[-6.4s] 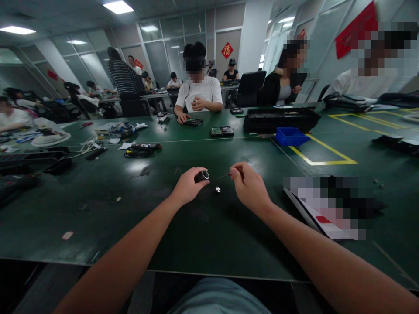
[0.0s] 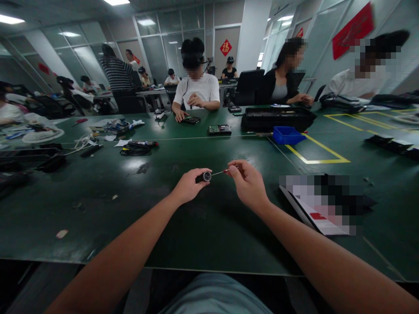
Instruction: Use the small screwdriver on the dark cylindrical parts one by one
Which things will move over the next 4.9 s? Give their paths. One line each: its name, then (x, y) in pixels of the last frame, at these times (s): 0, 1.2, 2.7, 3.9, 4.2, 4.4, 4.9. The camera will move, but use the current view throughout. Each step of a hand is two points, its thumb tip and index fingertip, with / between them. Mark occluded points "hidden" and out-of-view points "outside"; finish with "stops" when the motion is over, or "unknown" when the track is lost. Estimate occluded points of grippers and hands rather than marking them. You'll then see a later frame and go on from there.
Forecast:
right hand: (230, 167)/(227, 166) (224, 176)/(222, 174) (239, 160)/(235, 165) (226, 167)/(236, 181) (223, 175)/(224, 173) (225, 172)/(222, 171) (229, 169)/(223, 170)

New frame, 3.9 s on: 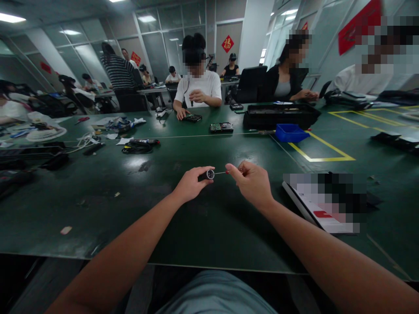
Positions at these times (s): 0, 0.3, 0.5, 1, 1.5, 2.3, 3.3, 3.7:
small red-handled screwdriver: (225, 172) (225, 172) (225, 172) (226, 174) (225, 170) (230, 169) (231, 169) (234, 164)
dark cylindrical part with silver rim: (207, 175) (206, 175) (206, 175) (206, 175) (205, 174) (208, 178) (199, 165) (199, 163)
left hand: (212, 181)/(215, 168) (211, 181)/(214, 168) (211, 181)/(214, 168) (210, 181)/(214, 168) (209, 180)/(213, 168) (212, 182)/(217, 171) (205, 169)/(204, 160) (211, 162)/(208, 165)
right hand: (228, 165)/(238, 179) (225, 173)/(226, 171) (227, 169)/(224, 169) (231, 167)/(225, 167) (229, 167)/(228, 165) (237, 160)/(234, 165) (235, 162)/(233, 166) (240, 159)/(237, 162)

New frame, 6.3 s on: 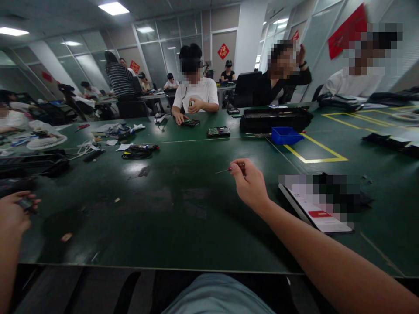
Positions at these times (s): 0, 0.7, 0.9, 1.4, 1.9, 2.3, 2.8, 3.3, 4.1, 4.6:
small red-handled screwdriver: (228, 169) (227, 170) (227, 170) (227, 169) (227, 170) (227, 170) (228, 169) (224, 182) (224, 171) (223, 174)
dark cylindrical part with silver rim: (26, 204) hidden hidden hidden (42, 193) (110, 168) (193, 169) (203, 177) stops
right hand: (232, 165)/(230, 167) (232, 165)/(229, 168) (232, 165)/(229, 168) (232, 165)/(230, 167) (232, 164)/(230, 167) (232, 165)/(230, 167) (232, 165)/(230, 167) (223, 170)/(226, 179) (229, 167)/(226, 167) (224, 168)/(231, 180)

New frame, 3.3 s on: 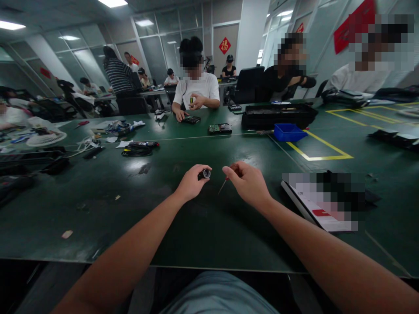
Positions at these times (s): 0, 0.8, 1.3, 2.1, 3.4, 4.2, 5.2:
small red-handled screwdriver: (226, 180) (226, 168) (225, 171) (225, 174) (225, 169) stops
right hand: (225, 167)/(228, 177) (231, 164)/(228, 164) (226, 166)/(233, 178) (229, 168)/(224, 167) (227, 163)/(231, 173) (225, 166)/(228, 171) (222, 165)/(229, 176)

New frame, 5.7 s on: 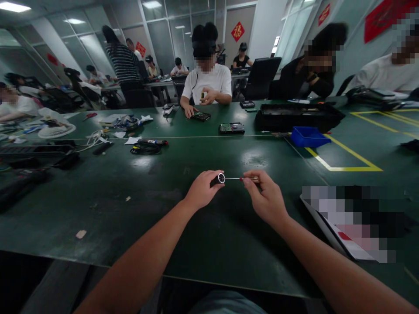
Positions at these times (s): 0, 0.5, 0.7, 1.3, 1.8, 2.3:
small red-handled screwdriver: (240, 179) (243, 178) (245, 178) (245, 177) (249, 176) (257, 168)
left hand: (223, 185)/(225, 173) (224, 186)/(227, 175) (226, 189)/(229, 178) (225, 184)/(229, 173) (221, 185)/(222, 175) (235, 184)/(232, 181)
right hand: (246, 178)/(243, 177) (253, 171)/(248, 173) (253, 169)/(247, 173) (257, 168)/(252, 172) (260, 168)/(254, 173) (267, 168)/(262, 166)

